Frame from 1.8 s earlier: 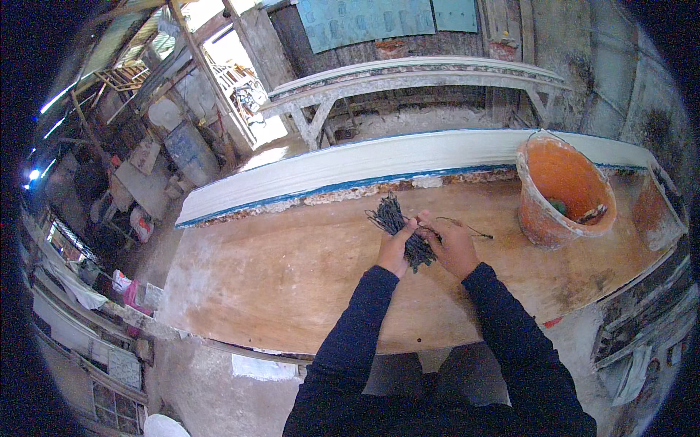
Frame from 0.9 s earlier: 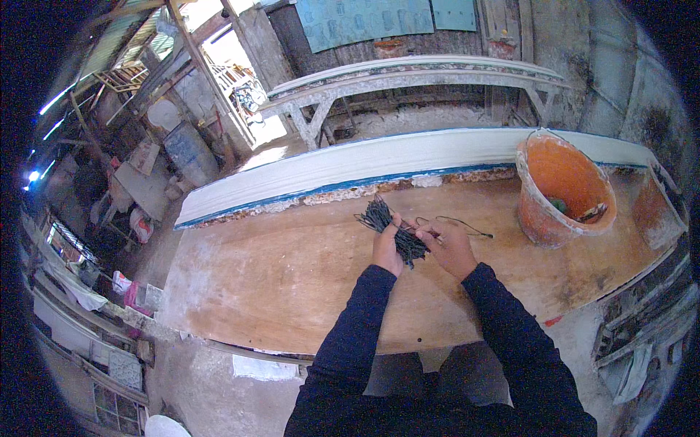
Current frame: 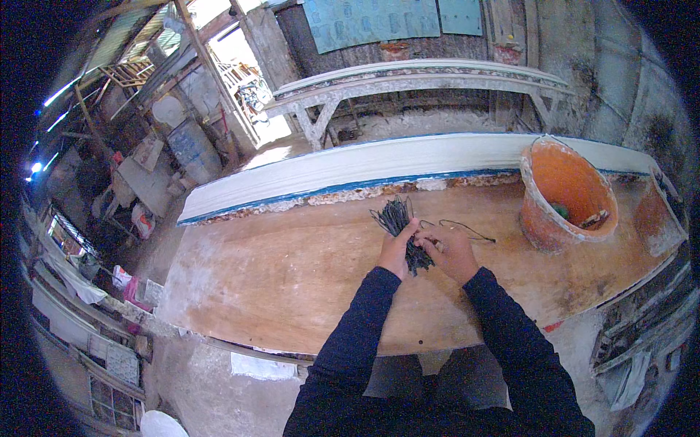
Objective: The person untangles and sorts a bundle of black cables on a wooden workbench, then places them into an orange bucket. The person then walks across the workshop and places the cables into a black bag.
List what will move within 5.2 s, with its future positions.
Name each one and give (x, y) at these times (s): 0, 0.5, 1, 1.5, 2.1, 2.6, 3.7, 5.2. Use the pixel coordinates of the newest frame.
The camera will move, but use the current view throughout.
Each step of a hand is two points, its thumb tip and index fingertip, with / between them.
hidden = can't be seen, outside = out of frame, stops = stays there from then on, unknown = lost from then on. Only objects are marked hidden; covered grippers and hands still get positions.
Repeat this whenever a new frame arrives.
bundle of short black cord loops: (405, 235) (396, 232) (381, 228) (407, 233) (400, 230) (396, 230) (405, 226) (420, 254)
thin black cord loop: (468, 229) (468, 229) (472, 231) (431, 224) (404, 216) hidden hidden hidden
thin black cord loop: hidden (434, 234) (434, 234) (434, 234) (434, 234) (437, 242) (420, 236) (415, 251)
left hand: (415, 220)/(415, 225) (399, 217)/(402, 218) (383, 210)/(385, 217) (413, 219)/(416, 218) (402, 216)/(406, 220) (402, 214)/(406, 217) (417, 222)/(406, 212) (427, 249)/(430, 227)
right hand: (425, 242)/(422, 236) (433, 237)/(433, 229) (473, 237)/(477, 229) (433, 235)/(438, 230) (440, 227)/(443, 227) (456, 252)/(461, 247) (438, 238)/(437, 236) (421, 256)/(422, 252)

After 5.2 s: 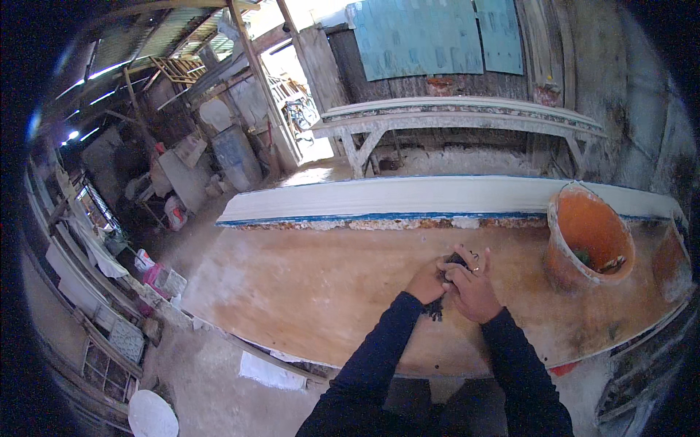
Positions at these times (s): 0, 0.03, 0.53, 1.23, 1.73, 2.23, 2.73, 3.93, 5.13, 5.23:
bundle of short black cord loops: (446, 282) (446, 282) (446, 281) (446, 278) (449, 267) (446, 270) (443, 276) (422, 291) (549, 355) (558, 358)
thin black cord loop: (446, 274) (446, 274) (448, 271) (446, 264) (445, 259) (443, 262) hidden (421, 268) hidden hidden
left hand: (453, 279)/(459, 258) (454, 277)/(458, 257) (452, 271)/(446, 262) (441, 264)/(448, 254) (440, 255)/(437, 239) (440, 264)/(440, 246) (434, 266)/(433, 250) (415, 257)/(398, 261) (536, 371)/(547, 361) (531, 368)/(541, 355)
right hand: (448, 283)/(448, 280) (448, 282)/(448, 279) (450, 273)/(452, 270) (452, 268)/(453, 262) (454, 265)/(451, 262) (450, 265)/(451, 263) (447, 272)/(446, 262) (427, 276)/(432, 272) (531, 364)/(537, 360) (552, 361)/(558, 357)

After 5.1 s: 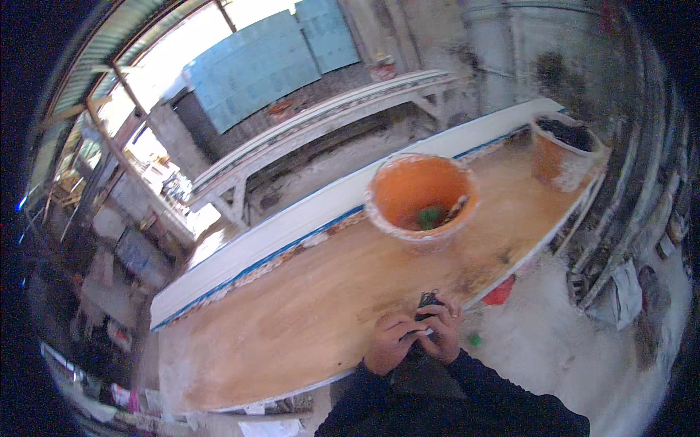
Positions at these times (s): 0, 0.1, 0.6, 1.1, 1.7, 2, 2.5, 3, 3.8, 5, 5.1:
bundle of short black cord loops: (424, 319) (440, 315) (567, 127) (558, 131) hidden hidden hidden hidden hidden hidden hidden
long black strap: hidden hidden hidden hidden hidden hidden hidden hidden (102, 391) (102, 319) (105, 311)
left hand: (420, 337)/(423, 325) (417, 335)/(417, 321) (338, 343)/(324, 334) (343, 348)/(324, 338) (252, 396)/(237, 380) outside/(210, 436) outside outside outside (105, 343)/(106, 339) (107, 336)/(110, 334)
right hand: (417, 331)/(422, 325) (441, 318)/(445, 313) (577, 131)/(583, 129) (559, 135)/(564, 143) (288, 377)/(286, 365) (190, 431)/outside outside outside (111, 398)/(112, 394) (103, 287)/(102, 293) (106, 282)/(105, 287)

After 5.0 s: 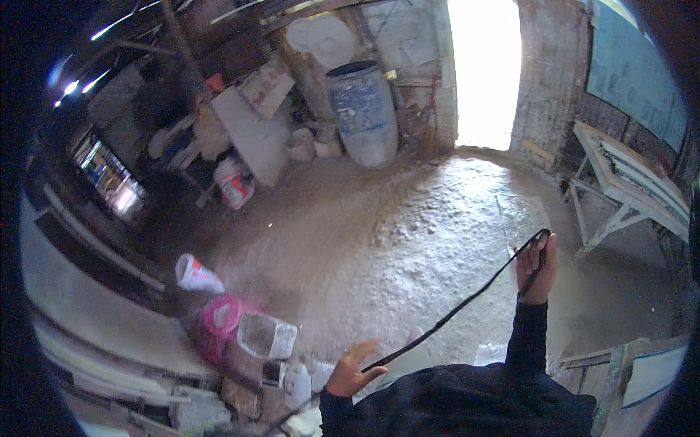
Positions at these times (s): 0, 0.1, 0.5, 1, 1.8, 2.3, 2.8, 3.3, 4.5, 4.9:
long black strap: (454, 311) (458, 275) (470, 209) (434, 198) hidden hidden (507, 221) (562, 245) (547, 368) (541, 375)
metal scraper with wooden handle: hidden hidden hidden (599, 132) (599, 132) (599, 132) (596, 132) hidden (620, 374) (600, 400)
left hand: (386, 368)/(374, 339) (396, 338)/(393, 323) (395, 235)/(397, 234) (351, 214)/(351, 211) (464, 152)/(463, 151) (487, 139)/(482, 138) (507, 207)/(493, 209) (559, 236)/(541, 247) (557, 354)/(545, 357) (556, 364)/(544, 367)
right hand: (554, 235)/(540, 249) (549, 215)/(537, 226) (520, 191)/(514, 202) (488, 164)/(489, 176) (500, 153)/(496, 153) (582, 141)/(588, 139) (591, 151)/(593, 149) (562, 139)/(560, 135) (582, 368)/(583, 374) (585, 394)/(582, 397)

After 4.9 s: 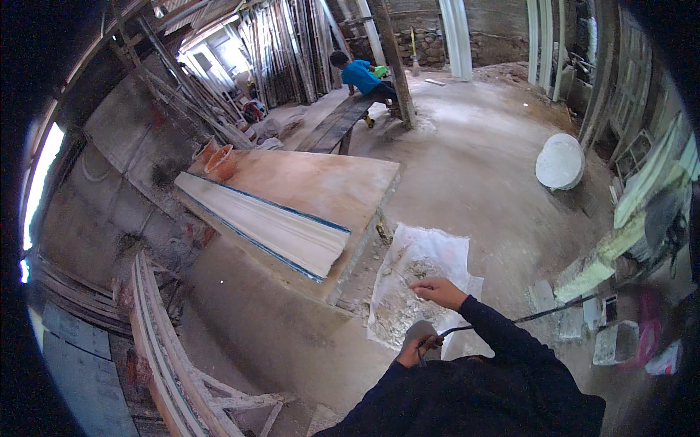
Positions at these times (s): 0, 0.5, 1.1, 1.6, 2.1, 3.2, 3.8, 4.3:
long black strap: (448, 331) (437, 277) (438, 254) (570, 262) (613, 282) (672, 237) (663, 265) (652, 283)
metal scraper with wooden handle: (419, 279) (362, 201) (361, 186) hidden hidden hidden hidden hidden
left hand: (429, 336)/(439, 337) (425, 280)/(435, 285) (435, 251)/(440, 255) (531, 244)/(533, 245) (591, 252)/(594, 262) (663, 224)/(668, 222) stops
right hand: (416, 292)/(411, 287) (373, 228)/(369, 224) (378, 220)/(373, 211) (643, 258)/(644, 255) (654, 264)/(660, 272) (673, 249)/(669, 252) (663, 297)/(657, 310) (649, 319)/(642, 328)

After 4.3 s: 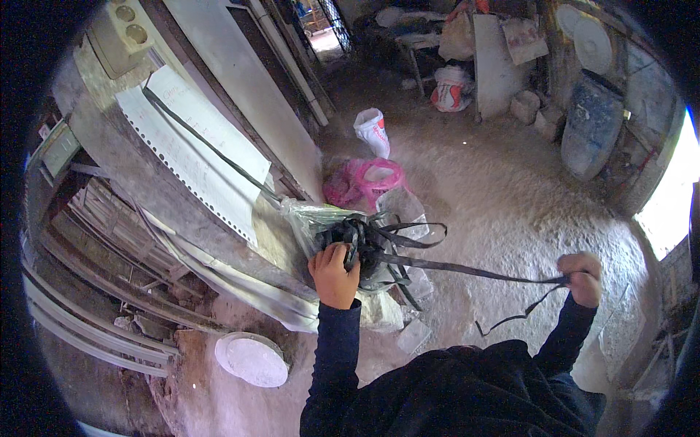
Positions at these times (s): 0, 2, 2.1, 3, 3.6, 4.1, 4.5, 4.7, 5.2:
long black strap: (481, 273) (404, 260) (404, 257) (407, 214) (394, 209) hidden hidden hidden hidden
tangled bundle of black straps: (355, 244) (354, 236) (354, 235) (342, 232) (346, 240) (345, 246) stops
left hand: (355, 255)/(344, 247) (353, 245)/(342, 243) (353, 244)/(342, 243) (333, 237)/(322, 231) (332, 242)/(327, 233) (334, 246)/(330, 236) (343, 263)/(328, 232) (352, 265)/(328, 227) (348, 269)/(326, 230)
right hand: (573, 281)/(569, 280) (393, 249)/(397, 239) (392, 246)/(397, 237) (401, 210)/(404, 206) (372, 245)/(363, 224) (360, 257)/(358, 250) (366, 250)/(361, 239) (369, 252)/(363, 241) (373, 257)/(363, 250)

